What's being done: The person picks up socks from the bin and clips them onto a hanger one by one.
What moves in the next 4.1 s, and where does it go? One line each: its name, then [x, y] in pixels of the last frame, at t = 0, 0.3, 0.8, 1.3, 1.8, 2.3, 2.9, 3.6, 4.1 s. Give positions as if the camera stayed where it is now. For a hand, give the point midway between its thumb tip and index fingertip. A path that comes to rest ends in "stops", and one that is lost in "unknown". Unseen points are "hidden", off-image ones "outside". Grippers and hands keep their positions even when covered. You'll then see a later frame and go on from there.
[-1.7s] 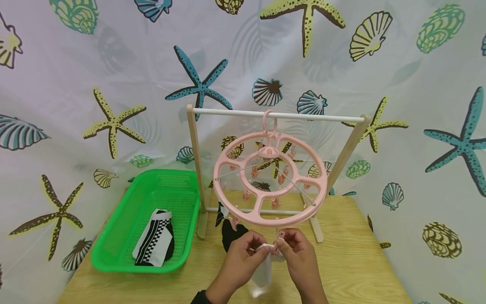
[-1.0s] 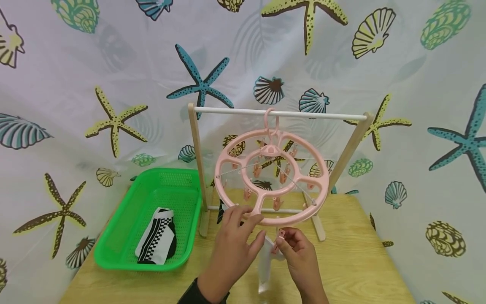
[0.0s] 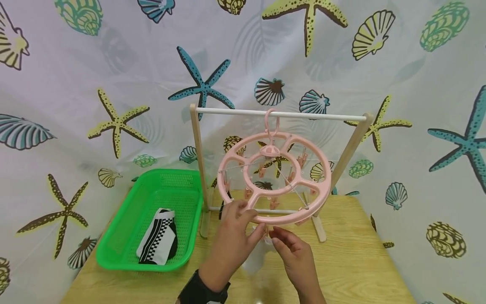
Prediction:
left hand: [263, 218] [259, 217] [257, 217] [253, 216] [251, 215] [245, 217] [235, 217] [186, 205] unknown
right hand: [272, 229] [276, 230] [308, 222] [295, 213] [285, 226] [287, 229] [286, 230] [283, 231] [280, 230]

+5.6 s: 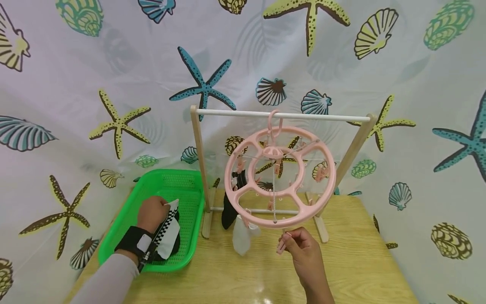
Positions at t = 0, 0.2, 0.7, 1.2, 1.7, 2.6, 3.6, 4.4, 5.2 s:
black and white checkered sock: [165, 232] [166, 230] [190, 227] [244, 268] [265, 272] [270, 266] [275, 270] [271, 259] [271, 259]
left hand: [173, 205] [174, 203] [193, 210] [246, 251] [267, 251] [271, 243] [268, 221] [266, 218] [258, 216]
right hand: [283, 231] [283, 231] [283, 231] [282, 231] [282, 231] [279, 232] [278, 232] [281, 227] [313, 210]

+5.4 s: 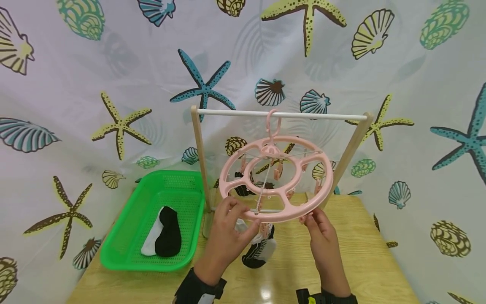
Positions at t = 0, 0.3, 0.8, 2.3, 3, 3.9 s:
black sock: [169, 233] [169, 233] [169, 233] [169, 233] [170, 232] [180, 218]
left hand: [256, 214] [254, 214] [249, 213] [189, 195] [167, 205] [185, 196]
right hand: [304, 206] [299, 207] [293, 219] [289, 223] [288, 224] [285, 224]

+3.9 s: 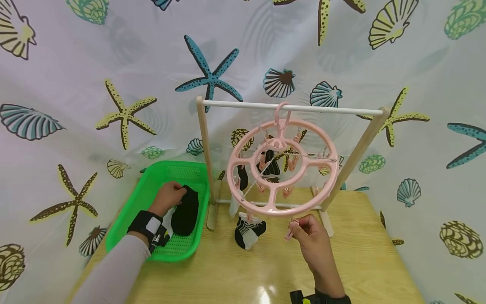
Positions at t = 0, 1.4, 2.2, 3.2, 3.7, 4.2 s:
black sock: [185, 212] [264, 264] [284, 256] [293, 262] stops
left hand: [190, 188] [262, 240] [277, 233] [283, 233] [280, 230] [273, 221]

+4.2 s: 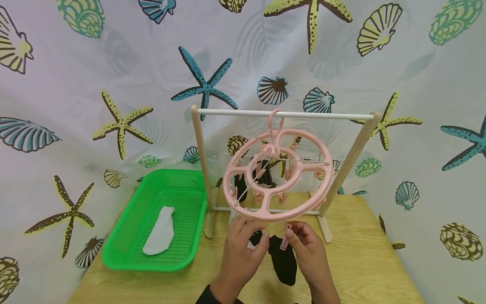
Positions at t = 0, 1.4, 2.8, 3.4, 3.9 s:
pink round clip hanger: [278, 174] [277, 176] [271, 178] stops
black sock: [283, 262] [248, 241] stops
left hand: [269, 227] [269, 214] [250, 208] [244, 207] [242, 206]
right hand: [285, 223] [291, 223] [306, 203] [289, 208] [288, 210]

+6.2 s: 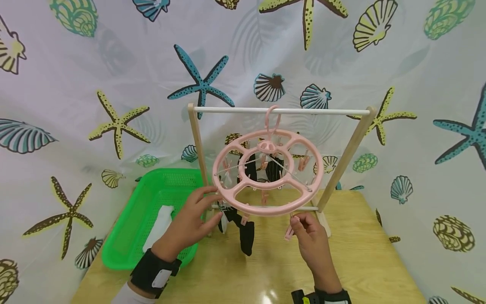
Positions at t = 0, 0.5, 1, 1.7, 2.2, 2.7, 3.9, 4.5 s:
white sock: [158, 228] [158, 228] [162, 229] [167, 227] [181, 210] [189, 215] [269, 268] [273, 260]
left hand: [226, 204] [186, 194] [165, 208] [170, 213] [180, 196] [198, 196] [275, 247] [280, 237]

